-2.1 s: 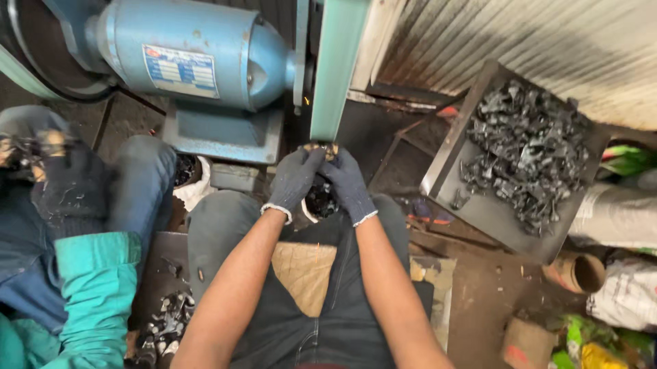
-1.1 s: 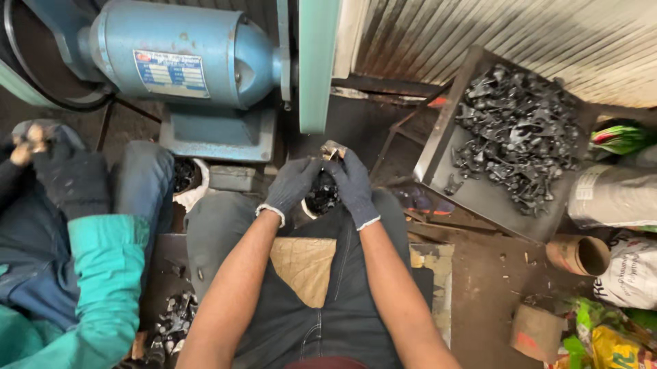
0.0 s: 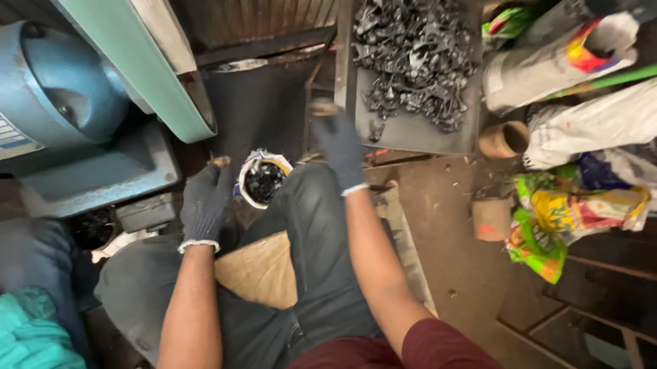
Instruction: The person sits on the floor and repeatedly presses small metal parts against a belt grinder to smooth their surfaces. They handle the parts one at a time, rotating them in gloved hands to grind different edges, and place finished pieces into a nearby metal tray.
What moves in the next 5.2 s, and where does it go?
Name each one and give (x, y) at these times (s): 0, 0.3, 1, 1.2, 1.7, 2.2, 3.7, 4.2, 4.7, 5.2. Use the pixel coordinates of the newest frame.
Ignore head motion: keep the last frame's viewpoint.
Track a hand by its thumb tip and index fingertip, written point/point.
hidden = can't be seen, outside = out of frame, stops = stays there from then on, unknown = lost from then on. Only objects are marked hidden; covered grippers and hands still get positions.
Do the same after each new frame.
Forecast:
small dark metal part: (376, 131) (365, 124) (231, 158) (213, 158) (227, 136) (205, 140) (218, 137) (218, 159) (200, 147) (216, 141)
left hand: (229, 164)/(227, 167) (268, 176)/(260, 177) (224, 173)/(211, 163) (206, 156)/(200, 164) (220, 140)/(226, 144) (202, 150)/(203, 160) (220, 142)/(220, 150) (213, 171)/(208, 167) (203, 155)/(201, 163) (216, 148)/(215, 155)
right hand: (319, 123)/(325, 109) (359, 126)/(379, 113) (241, 168)/(238, 169) (223, 157)/(216, 156) (240, 142)/(236, 136) (220, 148)/(214, 147) (231, 144)/(233, 149) (228, 161)/(220, 155) (214, 154)/(212, 153) (233, 138)/(231, 143)

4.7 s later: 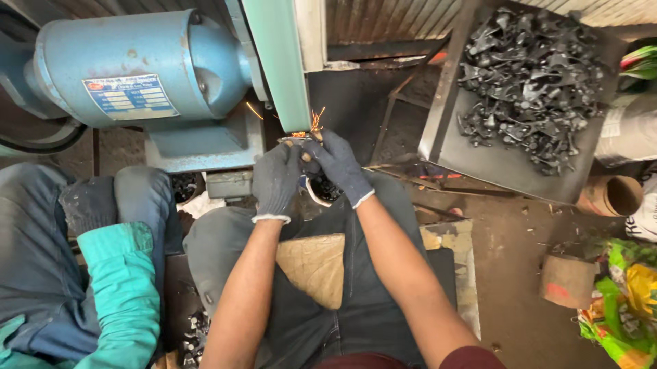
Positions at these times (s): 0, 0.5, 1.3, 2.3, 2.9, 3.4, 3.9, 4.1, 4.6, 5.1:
small dark metal part: (297, 138) (312, 136) (312, 163) (310, 144) (307, 136) (307, 140) (322, 148) (327, 140) (324, 144) hidden
left hand: (296, 146)/(291, 152) (309, 142)/(305, 148) (303, 161)/(301, 162) (303, 150)/(305, 156) (299, 138)/(298, 148) (299, 148)/(307, 156) (313, 157)/(315, 166) (314, 150)/(312, 162) (314, 158)/(315, 160) (347, 186)/(337, 183)
right hand: (306, 147)/(303, 146) (324, 136)/(320, 140) (311, 181)/(318, 147) (310, 164)/(299, 143) (307, 158)/(302, 136) (301, 152)/(295, 143) (326, 151)/(323, 135) (330, 141)/(332, 124) (349, 135)/(349, 123) (465, 151)/(487, 131)

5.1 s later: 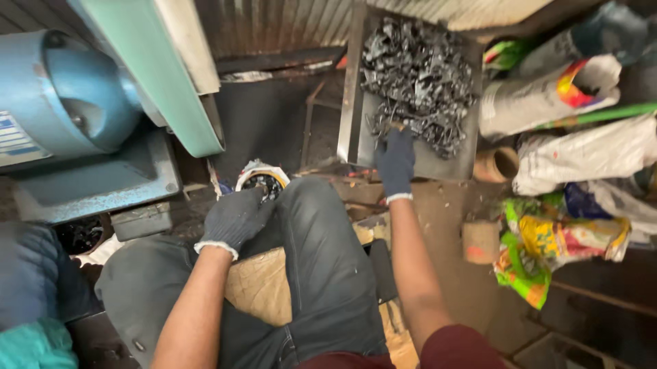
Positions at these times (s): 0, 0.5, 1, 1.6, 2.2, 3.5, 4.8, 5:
small dark metal part: hidden (414, 134) (338, 165) (272, 199) (231, 165) (226, 154) (226, 157) (230, 150)
left hand: (273, 197)/(263, 196) (302, 248)/(303, 226) (281, 199)/(293, 201) (265, 203)/(273, 197) (230, 184)/(217, 187) (218, 157)/(219, 173) (224, 156)/(224, 169) (227, 157)/(230, 166)
right hand: (378, 146)/(392, 126) (401, 135)/(411, 130) (345, 160)/(350, 145) (281, 197)/(270, 184) (245, 175)/(239, 175) (236, 156)/(231, 152) (239, 161)/(237, 163) (242, 156)/(242, 154)

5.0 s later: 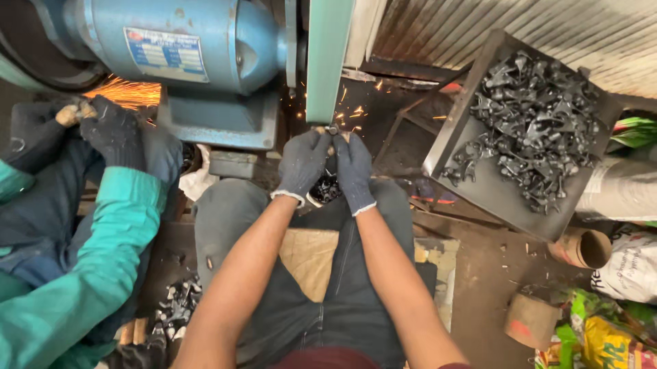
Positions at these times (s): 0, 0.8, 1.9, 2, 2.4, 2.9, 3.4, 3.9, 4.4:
small dark metal part: (331, 130) (327, 148) (310, 134) (310, 134) (324, 139) (339, 132) (326, 172) (317, 146) (328, 144)
left hand: (328, 135)/(325, 144) (313, 160)/(307, 151) (308, 142)/(295, 154) (307, 139)/(297, 150) (320, 145)/(311, 155) (337, 140)/(331, 146) (323, 173)/(323, 179) (310, 144)/(310, 152) (317, 154)/(317, 163)
right hand: (338, 139)/(338, 138) (323, 157)/(326, 151) (317, 145)/(315, 147) (317, 141)/(315, 144) (334, 141)/(330, 141) (350, 137)/(343, 139) (325, 186)/(323, 161) (316, 145)/(310, 138) (323, 158)/(314, 138)

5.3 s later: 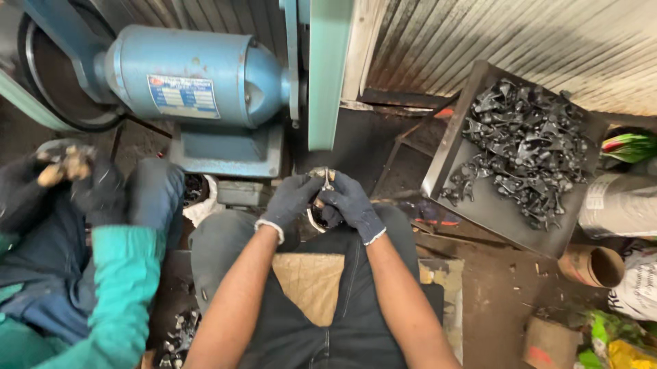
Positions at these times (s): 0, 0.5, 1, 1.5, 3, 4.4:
small dark metal part: (326, 179) (329, 172) (338, 156) (352, 190) hidden hidden
small dark metal part: hidden hidden hidden hidden (475, 183) (338, 179)
left hand: (320, 179)/(323, 192) (321, 173)/(320, 176) (332, 169)/(333, 174) (328, 191)/(324, 182) (355, 228)/(352, 225) (324, 200)/(315, 184)
right hand: (322, 193)/(316, 174) (322, 184)/(321, 163) (340, 156)/(343, 146) (401, 173)/(411, 163) (466, 181)/(496, 180) (342, 192)/(334, 190)

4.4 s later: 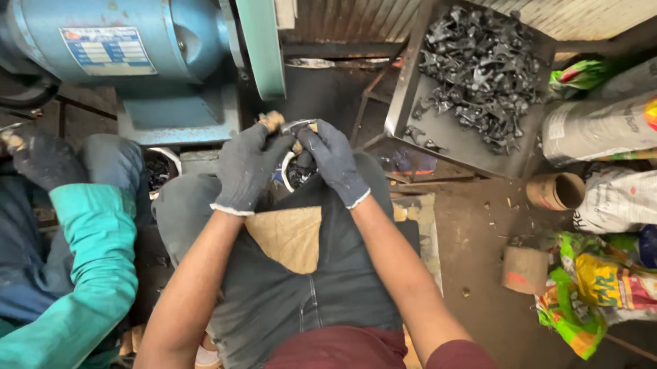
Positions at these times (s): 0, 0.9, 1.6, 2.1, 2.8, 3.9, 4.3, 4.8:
small dark metal part: (297, 125) (310, 120) (309, 120) (278, 114) (290, 110) (287, 114) (297, 105) (285, 140)
left hand: (285, 147)/(274, 133) (297, 122)/(297, 119) (299, 126)/(288, 135) (272, 114)/(275, 120) (284, 120)/(278, 125) (282, 119)/(278, 129) (292, 113)/(290, 120) (283, 139)/(276, 137)
right hand: (303, 138)/(295, 138) (314, 127)/(312, 119) (311, 125)/(314, 114) (284, 123)/(283, 126) (295, 119)/(293, 118) (296, 113)/(293, 113) (304, 106)/(299, 111) (286, 153)/(285, 125)

